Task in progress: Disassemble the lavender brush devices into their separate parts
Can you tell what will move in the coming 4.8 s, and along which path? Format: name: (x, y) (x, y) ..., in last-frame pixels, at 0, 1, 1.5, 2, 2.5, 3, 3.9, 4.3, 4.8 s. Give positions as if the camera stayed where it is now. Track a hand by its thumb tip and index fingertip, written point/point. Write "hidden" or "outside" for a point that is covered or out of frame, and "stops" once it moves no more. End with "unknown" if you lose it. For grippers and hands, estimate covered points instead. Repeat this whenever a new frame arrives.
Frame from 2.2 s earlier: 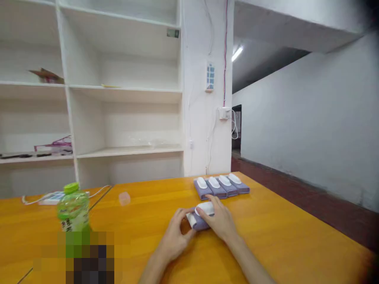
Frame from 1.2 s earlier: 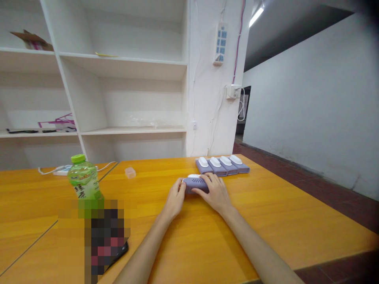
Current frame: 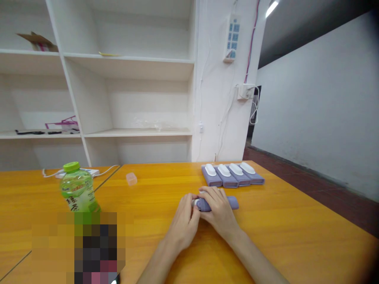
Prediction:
small white roller: (195, 203) (198, 198) (201, 204) (201, 213) (201, 209) (201, 212) (199, 214) (182, 203) (188, 205)
lavender end cap: (233, 203) (231, 193) (229, 193) (230, 193) (226, 191) (226, 193) (226, 191) hidden hidden
left hand: (198, 206)/(201, 203) (203, 202)/(201, 202) (203, 206)/(196, 209) (201, 208)/(200, 210) (203, 214)/(201, 211) (200, 208)/(198, 212) (203, 207)/(197, 208) (187, 196)/(185, 196) (187, 210)/(190, 204)
right hand: (197, 204)/(197, 198) (196, 206)/(201, 194) (196, 210)/(201, 199) (201, 214)/(200, 199) (200, 204)/(199, 200) (201, 201)/(199, 204) (201, 204)/(200, 198) (207, 213)/(210, 194) (215, 205)/(215, 196)

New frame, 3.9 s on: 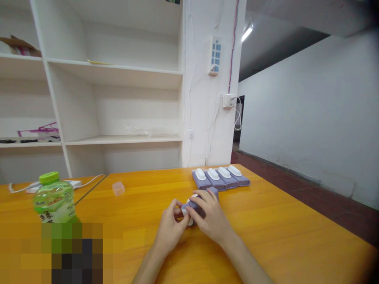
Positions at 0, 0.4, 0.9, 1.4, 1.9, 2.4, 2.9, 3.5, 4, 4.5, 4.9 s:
lavender brush housing: (195, 207) (199, 208) (198, 206) (197, 204) (197, 206) (196, 203) (196, 204) (192, 206) (194, 215) (194, 215) (190, 220)
small white roller: (187, 215) (171, 207) (177, 209) (169, 197) (175, 179) (143, 185) (126, 195) stops
white oval brush head: (195, 196) (194, 197) (197, 194) (197, 192) (197, 195) (195, 191) (195, 193) (190, 197) (193, 204) stops
left hand: (192, 211)/(186, 213) (177, 201)/(175, 202) (178, 215)/(181, 209) (173, 214)/(171, 202) (182, 184)/(182, 176) (156, 186)/(155, 184) (146, 189)/(143, 181) (192, 207)/(186, 194) (189, 222)/(185, 201) stops
right hand: (190, 208)/(189, 201) (197, 217)/(200, 197) (205, 208)/(205, 199) (204, 207)/(204, 198) (206, 209)/(202, 197) (204, 208)/(201, 198) (205, 209)/(201, 198) (203, 210)/(199, 207) (189, 213)/(199, 190) (186, 211)/(199, 191) (186, 208)/(198, 190)

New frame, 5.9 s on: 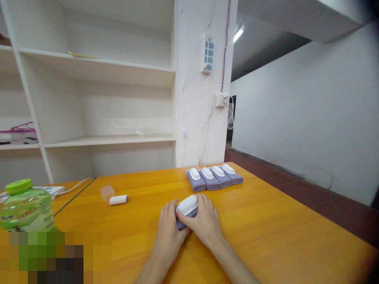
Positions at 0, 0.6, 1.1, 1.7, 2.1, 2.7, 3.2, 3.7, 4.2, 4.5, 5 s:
lavender brush housing: (185, 219) (184, 221) (187, 218) (187, 217) (188, 217) (186, 215) (186, 218) (188, 220) (189, 222) (189, 223) (189, 225)
white oval brush head: (187, 205) (189, 206) (185, 209) (182, 209) (184, 207) (180, 206) (182, 207) (182, 208) (183, 213) (182, 213) (183, 217)
left hand: (185, 223)/(179, 203) (186, 225)/(179, 202) (188, 219)/(183, 208) (186, 219)/(183, 204) (183, 216)/(185, 201) (179, 211)/(178, 202) (179, 213)/(178, 203) (181, 214)/(180, 206) (189, 226)/(183, 205) (189, 228)/(183, 207) (191, 236)/(185, 210)
right hand: (181, 212)/(193, 200) (182, 210)/(196, 200) (186, 232)/(190, 202) (183, 232)/(187, 196) (183, 228)/(187, 194) (183, 221)/(188, 196) (194, 204)/(194, 199) (194, 205)/(193, 207) (196, 207)/(194, 202) (196, 209)/(195, 206) (197, 212)/(197, 206)

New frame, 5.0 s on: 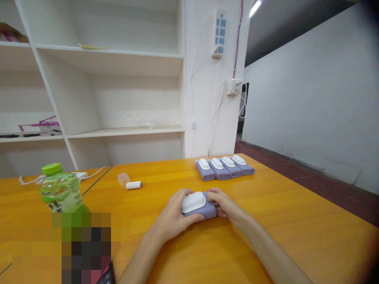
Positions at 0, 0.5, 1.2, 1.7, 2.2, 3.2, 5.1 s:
lavender brush housing: (200, 210) (201, 216) (200, 213) (198, 212) (194, 213) (183, 209) (179, 204)
white oval brush head: (194, 202) (195, 209) (192, 205) (191, 205) (190, 206) (180, 203) (189, 200)
lavender end cap: (211, 205) (208, 207) (206, 204) (207, 205) (214, 195) (224, 190) (226, 190)
left hand: (203, 218)/(196, 196) (205, 232)/(202, 201) (202, 225)/(197, 203) (202, 223)/(195, 200) (199, 224)/(198, 198) (187, 219)/(185, 194) unknown
right hand: (207, 198)/(207, 193) (205, 202)/(205, 196) (203, 199)/(201, 194) (203, 199)/(200, 197) (212, 188)/(211, 192) (223, 186)/(222, 182) (187, 209)/(191, 205)

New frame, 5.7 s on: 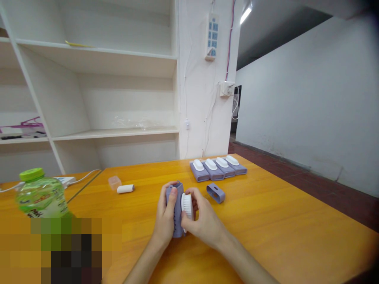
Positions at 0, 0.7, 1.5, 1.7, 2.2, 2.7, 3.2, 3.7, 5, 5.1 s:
lavender brush housing: (176, 210) (159, 198) (155, 195) (160, 196) (170, 204) (175, 200) (181, 196) (152, 192) stops
white oval brush head: (187, 207) (184, 209) (172, 207) (160, 203) (133, 194) stops
lavender end cap: (216, 192) (216, 192) (216, 192) (216, 192) (216, 192) (216, 192) (216, 192) (211, 187) (218, 198) (222, 203)
metal coil spring: hidden (202, 201) (202, 201) (202, 201) (202, 201) (202, 201) (202, 201) (199, 202) (195, 206) (195, 206)
left hand: (174, 188)/(178, 185) (148, 180)/(155, 179) (138, 180)/(155, 176) (141, 180)/(157, 175) (160, 182)/(172, 188) unknown
right hand: (185, 215)/(184, 197) (183, 218)/(182, 190) (178, 232)/(171, 234) (182, 230)/(168, 224) (193, 206)/(185, 201) (191, 201)/(186, 198) (209, 195)/(201, 187) (207, 195)/(203, 192) (193, 215)/(187, 205) (192, 212)/(188, 204)

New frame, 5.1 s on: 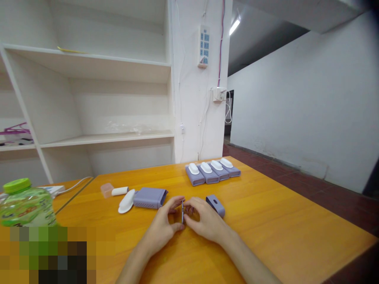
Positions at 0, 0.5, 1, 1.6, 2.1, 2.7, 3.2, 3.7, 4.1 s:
thin lavender pusher plate: (183, 211) (185, 212) (187, 211) (187, 210) (185, 206) (181, 206) (176, 212) (173, 219) (165, 207)
metal coil spring: (189, 211) (191, 211) hidden hidden hidden (187, 209) (183, 211) (181, 214) (183, 217)
left hand: (181, 226)/(184, 198) (181, 226)/(185, 200) (182, 222)/(187, 198) (189, 219)/(188, 202) (187, 209)/(190, 201) (182, 200)/(184, 205) (176, 197)/(182, 214) (176, 199)/(176, 224) (168, 205)/(161, 213)
right hand: (188, 217)/(183, 209) (188, 211)/(185, 210) (187, 208)/(187, 214) (189, 201)/(189, 216) (189, 205)/(187, 210) (186, 211)/(183, 206) (183, 218)/(178, 209) (184, 218)/(176, 211) (181, 224)/(176, 205)

